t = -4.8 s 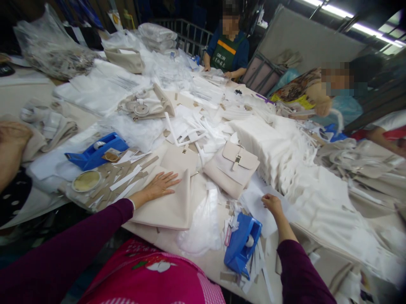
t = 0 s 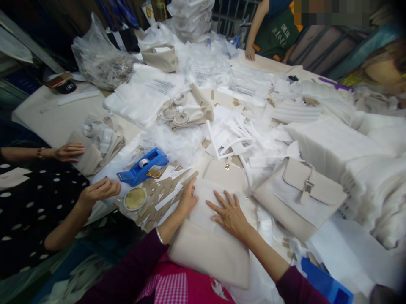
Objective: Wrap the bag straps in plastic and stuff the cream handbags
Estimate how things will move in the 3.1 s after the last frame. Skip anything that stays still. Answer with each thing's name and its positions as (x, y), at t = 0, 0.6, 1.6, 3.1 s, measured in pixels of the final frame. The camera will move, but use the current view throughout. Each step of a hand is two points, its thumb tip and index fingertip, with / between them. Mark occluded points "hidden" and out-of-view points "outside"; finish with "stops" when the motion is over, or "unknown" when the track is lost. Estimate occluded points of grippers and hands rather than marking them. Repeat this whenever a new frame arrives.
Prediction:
thin white wrapping sheet: (213, 207) (215, 211) (217, 219) (232, 224)
right hand: (213, 218)/(208, 202) (221, 206)/(222, 192) (218, 204)/(228, 197) (226, 202)/(231, 191)

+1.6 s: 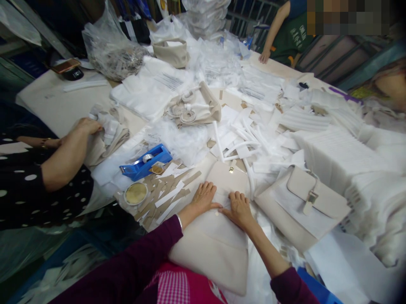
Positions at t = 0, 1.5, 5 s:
thin white wrapping sheet: (217, 221) (232, 228) hidden
left hand: (221, 207)/(215, 193) (221, 210)/(231, 198) unknown

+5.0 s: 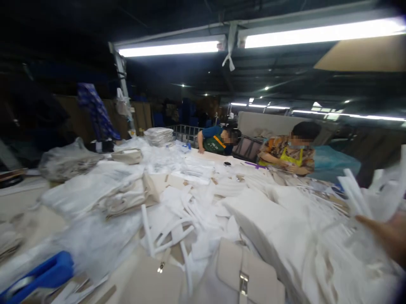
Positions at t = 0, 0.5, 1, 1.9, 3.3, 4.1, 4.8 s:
bunch of white foam strips: hidden (207, 215) (184, 230) stops

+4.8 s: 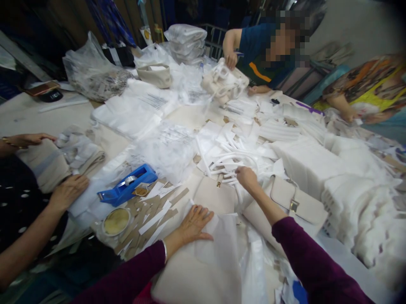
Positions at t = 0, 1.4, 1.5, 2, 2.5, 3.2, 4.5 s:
cream handbag with gold clasp: (203, 258) (202, 289) (201, 298) outside outside outside (204, 289)
thin white wrapping sheet: (214, 236) (212, 254) (210, 260) hidden hidden hidden hidden
left hand: (212, 242)/(214, 214) (214, 242)/(213, 223) (213, 245)/(212, 221) (202, 265)/(196, 226) (202, 266)/(188, 218) (198, 262)/(187, 219) (199, 254)/(189, 217)
right hand: (246, 170)/(244, 165) (215, 244)/(211, 240) (213, 245)/(212, 242) (207, 250)/(211, 249) (201, 260)/(212, 260) (204, 255)/(212, 257) (207, 246)/(209, 246)

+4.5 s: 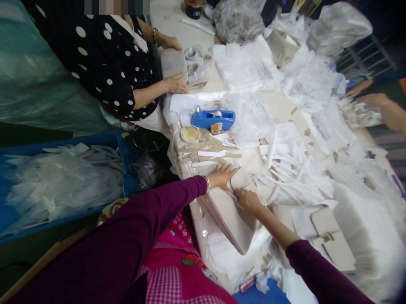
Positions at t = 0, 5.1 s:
cream handbag with gold clasp: (315, 238) (322, 192)
left hand: (231, 195)/(238, 169) (322, 171)/(314, 161)
right hand: (239, 196)/(238, 198) (372, 192)/(377, 194)

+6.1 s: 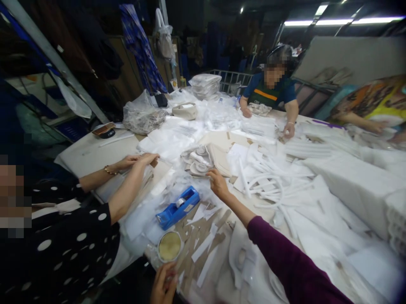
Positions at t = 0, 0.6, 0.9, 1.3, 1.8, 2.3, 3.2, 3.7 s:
cream handbag with gold clasp: (244, 266) (244, 266) (244, 266) (248, 272) (253, 258) (253, 259) (258, 265) (272, 268)
left hand: (178, 274)/(177, 266) (225, 300)/(219, 286) (228, 284)/(225, 276) (230, 280)/(232, 280) (235, 257)/(235, 252) (260, 301)/(254, 271) (257, 303)/(250, 269) (236, 270)/(240, 274)
right hand: (214, 182)/(206, 177) outside outside outside (337, 300)/(320, 286) (276, 289)/(270, 286) (268, 289)/(267, 292) outside/(260, 283)

